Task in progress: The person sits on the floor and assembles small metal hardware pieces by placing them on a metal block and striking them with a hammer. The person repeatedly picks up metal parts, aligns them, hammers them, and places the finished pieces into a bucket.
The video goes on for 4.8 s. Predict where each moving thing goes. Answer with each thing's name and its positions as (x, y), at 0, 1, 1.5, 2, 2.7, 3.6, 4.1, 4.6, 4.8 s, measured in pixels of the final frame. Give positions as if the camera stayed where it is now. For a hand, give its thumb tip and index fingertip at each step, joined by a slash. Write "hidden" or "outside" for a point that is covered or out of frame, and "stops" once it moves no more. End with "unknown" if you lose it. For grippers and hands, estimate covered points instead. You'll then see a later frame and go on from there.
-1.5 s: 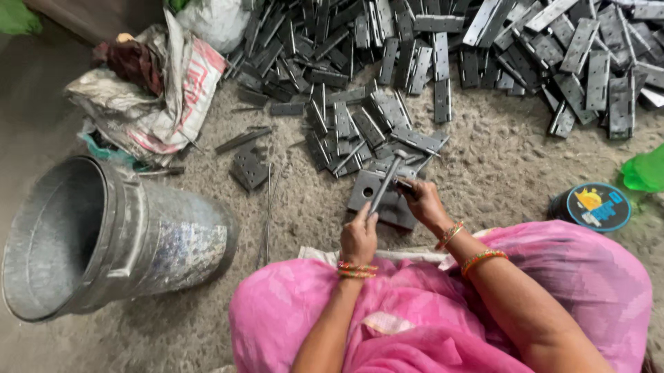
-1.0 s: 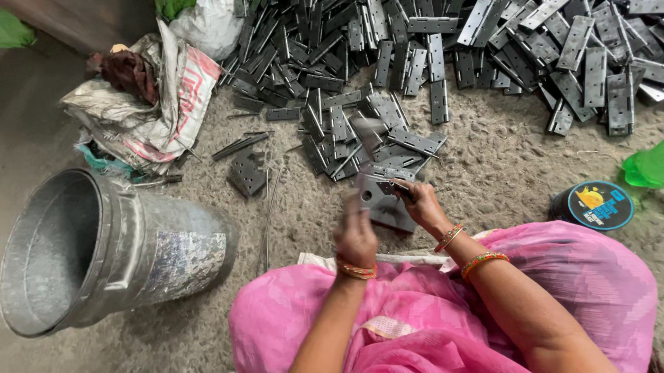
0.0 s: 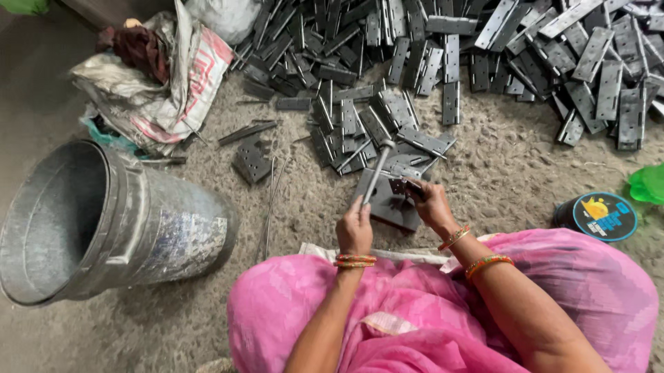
metal hammer: (377, 174) (324, 206) (335, 198) stops
bunch of metal hinges: (406, 189) (410, 192) (419, 208) (429, 214) (92, 203) hidden hidden hidden hidden
steel butt hinge: (403, 169) (403, 169) (403, 169) (403, 169) (403, 169) (411, 172) (398, 165) (369, 152) (389, 197)
left hand: (367, 200)/(361, 192) (341, 205)/(342, 205) (398, 207)/(400, 209) (414, 210)/(419, 212) (165, 185)/(170, 170) (401, 172)/(407, 157) (397, 164)/(403, 161) (363, 161)/(357, 150) (388, 205)/(383, 201)
right hand: (407, 188)/(403, 176) (418, 185)/(414, 181) (429, 202)/(424, 200) (439, 200)/(435, 197) (453, 186)/(447, 177) (450, 173)/(447, 166) (448, 165)/(446, 159) (440, 170)/(440, 163) (440, 171)/(440, 164)

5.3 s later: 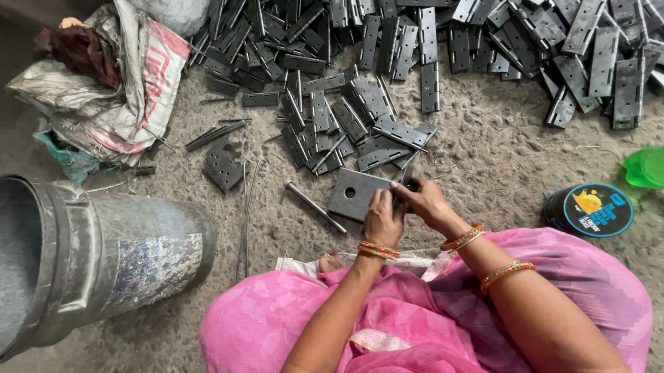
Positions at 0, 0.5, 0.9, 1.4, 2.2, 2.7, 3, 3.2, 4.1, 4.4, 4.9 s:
steel butt hinge: (402, 186) (393, 195) (441, 160) (465, 149) (389, 203) (389, 203) (389, 203) (389, 203) (389, 203) (389, 203) hidden
steel butt hinge: (380, 157) (380, 157) (380, 157) (394, 153) (337, 137) (368, 186) (364, 185) (360, 185) (389, 198) (373, 197) (392, 199)
left hand: (401, 202)/(391, 191) (377, 190)/(385, 189) (385, 162)/(378, 154) (382, 155)/(385, 146) (325, 158)/(325, 135) (366, 203)/(354, 185) (360, 194)/(354, 184) (356, 187)/(350, 181) (383, 200)/(387, 196) (372, 197)/(364, 196) (362, 183)/(353, 177)
right hand: (392, 186)/(396, 190) (401, 188)/(394, 184) (438, 153)/(445, 144) (460, 138)/(470, 132) (406, 188)/(414, 175) (410, 177)/(417, 163) (405, 181)/(409, 168) (405, 182)/(408, 169) (394, 183)/(392, 180) (402, 186)/(409, 176) (408, 189)/(414, 177)

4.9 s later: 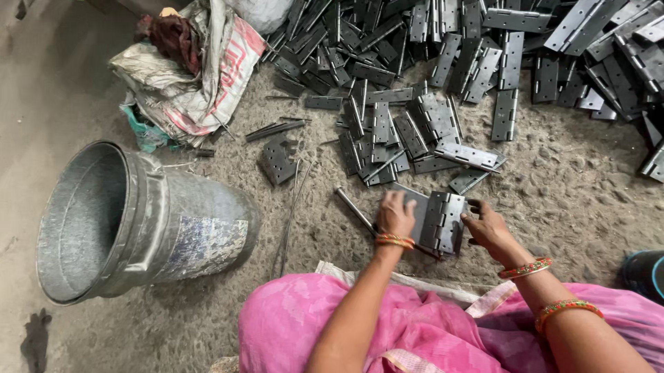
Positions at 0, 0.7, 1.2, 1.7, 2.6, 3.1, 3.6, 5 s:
steel butt hinge: (386, 167) (386, 167) (381, 180) (387, 151) (459, 206) (442, 216) (445, 218) (439, 225)
steel butt hinge: (467, 156) (467, 156) (467, 156) (467, 156) (467, 156) (467, 156) (467, 156) (421, 146)
left hand: (413, 200)/(404, 193) (383, 178)/(368, 158) (392, 176)/(390, 183) (387, 164)/(379, 160) (454, 222)/(442, 210) (425, 212)/(434, 218) (440, 236)/(430, 231) (415, 155)/(413, 139)
right hand: (461, 215)/(469, 203) (462, 213)/(468, 202) (460, 207)/(466, 195) (462, 206)/(466, 196) (448, 204)/(447, 202) (446, 211)/(441, 212) (452, 217)/(459, 206) (452, 216)/(460, 202)

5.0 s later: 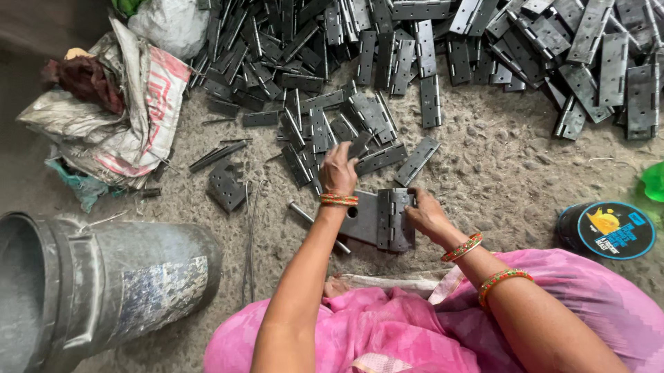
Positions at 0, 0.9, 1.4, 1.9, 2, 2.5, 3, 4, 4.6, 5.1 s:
steel butt hinge: (357, 146) (368, 198) (388, 201) (399, 189) (403, 188) (387, 204) (407, 210) hidden hidden hidden
stack of opened steel hinges: hidden hidden hidden hidden hidden hidden hidden (421, 217) (411, 217) (394, 218)
left hand: (355, 155)/(349, 140) (369, 208)/(356, 191) (390, 211)/(382, 203) (394, 216)/(386, 211) (386, 209)/(380, 204) (368, 201)/(374, 194) (382, 215)/(380, 203) (405, 230)/(405, 218) (409, 233)/(400, 215) (384, 223)/(383, 203)
right hand: (405, 206)/(411, 190) (397, 198)/(403, 186) (403, 194)/(394, 189) (411, 195)/(408, 196) (414, 191)/(412, 187) (405, 188)/(396, 188) (426, 191)/(424, 196) (409, 218)/(435, 209) (403, 220)/(415, 211) (385, 234)/(389, 203)

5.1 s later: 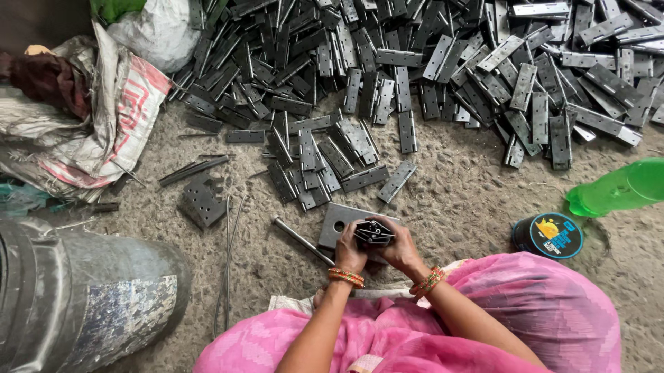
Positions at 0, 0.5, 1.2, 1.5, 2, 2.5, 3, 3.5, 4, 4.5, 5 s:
metal hammer: (303, 241) (303, 241) (299, 240) (286, 243) (346, 220) (272, 208) (358, 231) (367, 239) (274, 300) (283, 204) (342, 219)
left hand: (363, 240)/(362, 219) (351, 236)/(346, 219) (312, 241)/(298, 246) (292, 237)/(302, 244) (343, 250)/(336, 233) (299, 258)/(290, 232) (351, 252)/(346, 241) (358, 258)/(349, 242) (305, 287)/(306, 271) (309, 249)/(302, 229) (338, 250)/(332, 239)
right hand: (366, 248)/(370, 218) (364, 245)/(363, 222) (360, 241)/(360, 222) (358, 241)/(358, 221) (356, 241)/(356, 222) (356, 241)/(355, 222) (354, 243)/(355, 226) (356, 243)/(356, 223) (357, 240)/(357, 224) stops

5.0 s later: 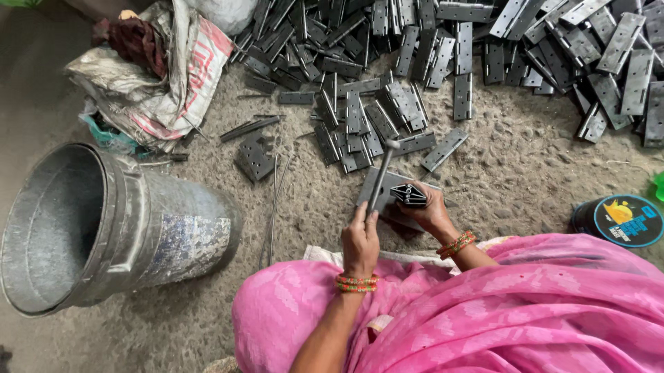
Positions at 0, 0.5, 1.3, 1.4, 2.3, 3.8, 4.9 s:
metal hammer: (380, 179) (403, 193) (371, 177) (355, 165) (396, 186) (339, 171) (350, 190)
stack of opened steel hinges: (409, 195) (410, 197) (404, 192) (403, 192) (413, 188) (420, 174) (426, 186)
left hand: (374, 211)/(370, 201) (389, 218)/(384, 205) (368, 210)/(365, 200) (359, 209)/(352, 193) (387, 213)/(381, 201) (347, 184)/(351, 187) (421, 183)/(409, 189)
right hand: (399, 203)/(399, 189) (398, 206)/(400, 189) (394, 199)/(395, 185) (395, 200)/(396, 186) (400, 196)/(403, 182) (412, 174)/(407, 163) (407, 172)/(401, 167)

